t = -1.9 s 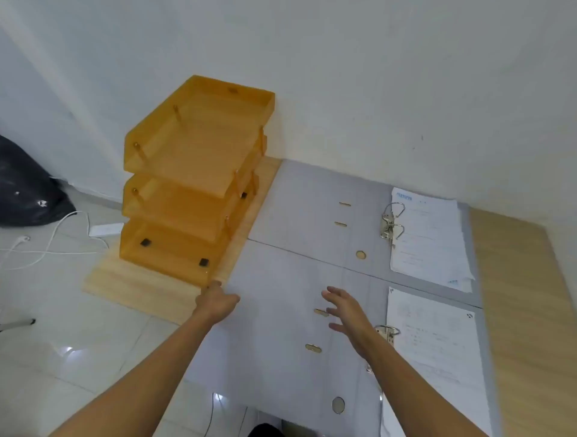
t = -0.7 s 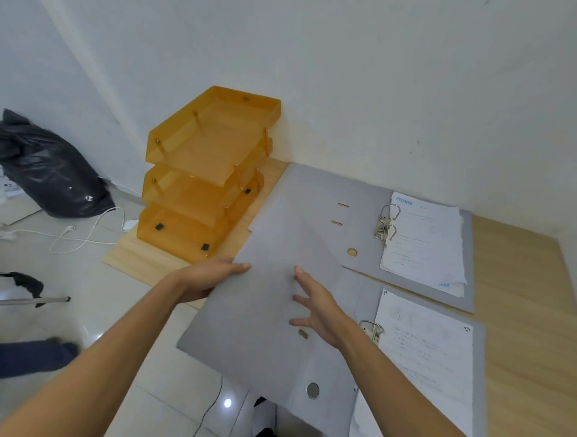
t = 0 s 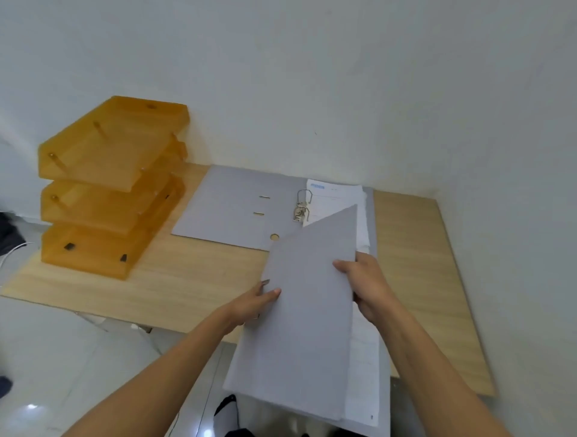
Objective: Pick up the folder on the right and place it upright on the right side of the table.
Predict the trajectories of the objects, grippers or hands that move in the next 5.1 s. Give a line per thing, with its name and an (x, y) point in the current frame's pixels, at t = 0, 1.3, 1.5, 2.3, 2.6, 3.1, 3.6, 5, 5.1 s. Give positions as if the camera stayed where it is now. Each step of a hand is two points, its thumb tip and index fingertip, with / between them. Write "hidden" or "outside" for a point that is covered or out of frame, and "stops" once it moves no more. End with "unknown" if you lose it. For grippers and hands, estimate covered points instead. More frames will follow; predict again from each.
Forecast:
gray lever arch folder: (308, 324) (335, 351) (350, 329) (445, 243) (450, 229) (470, 201) (479, 199) (465, 202) (465, 202)
left hand: (281, 285)/(268, 279) (320, 316)/(314, 317) (348, 304)/(334, 290) (429, 268)/(435, 213) (448, 261)/(443, 222) (476, 227)/(466, 182) (490, 226)/(474, 180) (304, 205)/(303, 193) (280, 203)/(278, 193)
right hand: (335, 266)/(327, 257) (380, 339)/(398, 331) (385, 309)/(408, 307) (428, 245)/(463, 220) (451, 254)/(471, 227) (480, 227)/(498, 226) (496, 223)/(502, 223) (373, 203)/(390, 194) (349, 202)/(364, 192)

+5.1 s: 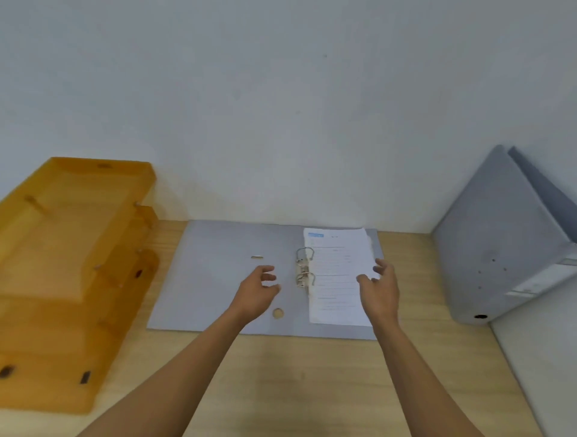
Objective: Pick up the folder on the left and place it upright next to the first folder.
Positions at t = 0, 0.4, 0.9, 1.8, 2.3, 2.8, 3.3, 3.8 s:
gray lever arch folder: (270, 279) (270, 279) (279, 281) (313, 266) (340, 274) (340, 284) (335, 288) (355, 284)
left hand: (277, 285)/(272, 268) (187, 311)/(162, 308) (156, 303)/(146, 313) (281, 276)/(279, 258) (308, 303)/(289, 281) (317, 305)/(295, 284) (322, 300)/(299, 290) (344, 262)/(358, 275)
right hand: (362, 277)/(376, 259) (273, 293)/(278, 274) (250, 341)/(255, 316) (278, 246)/(278, 245) (381, 290)/(378, 283) (388, 309)/(397, 291) (370, 320)/(381, 297) (372, 267)/(373, 265)

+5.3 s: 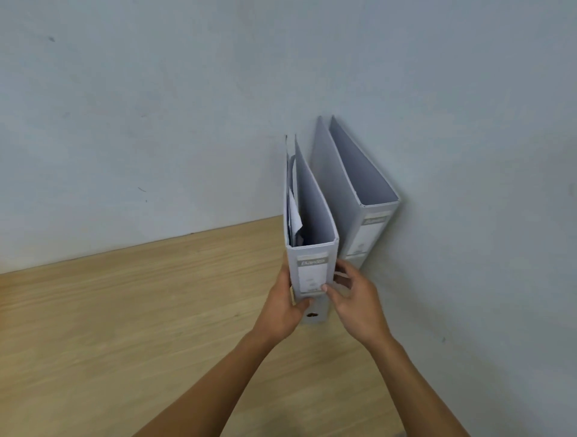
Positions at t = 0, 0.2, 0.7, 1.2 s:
gray lever arch folder: (309, 239) (327, 230) (330, 213) (326, 210)
left hand: (310, 300)/(301, 260) (323, 289)/(306, 238) (332, 271)/(307, 225) (327, 269)/(308, 223)
right hand: (323, 287)/(325, 257) (335, 278)/(340, 264) (343, 258)/(355, 257) (345, 254)/(355, 256)

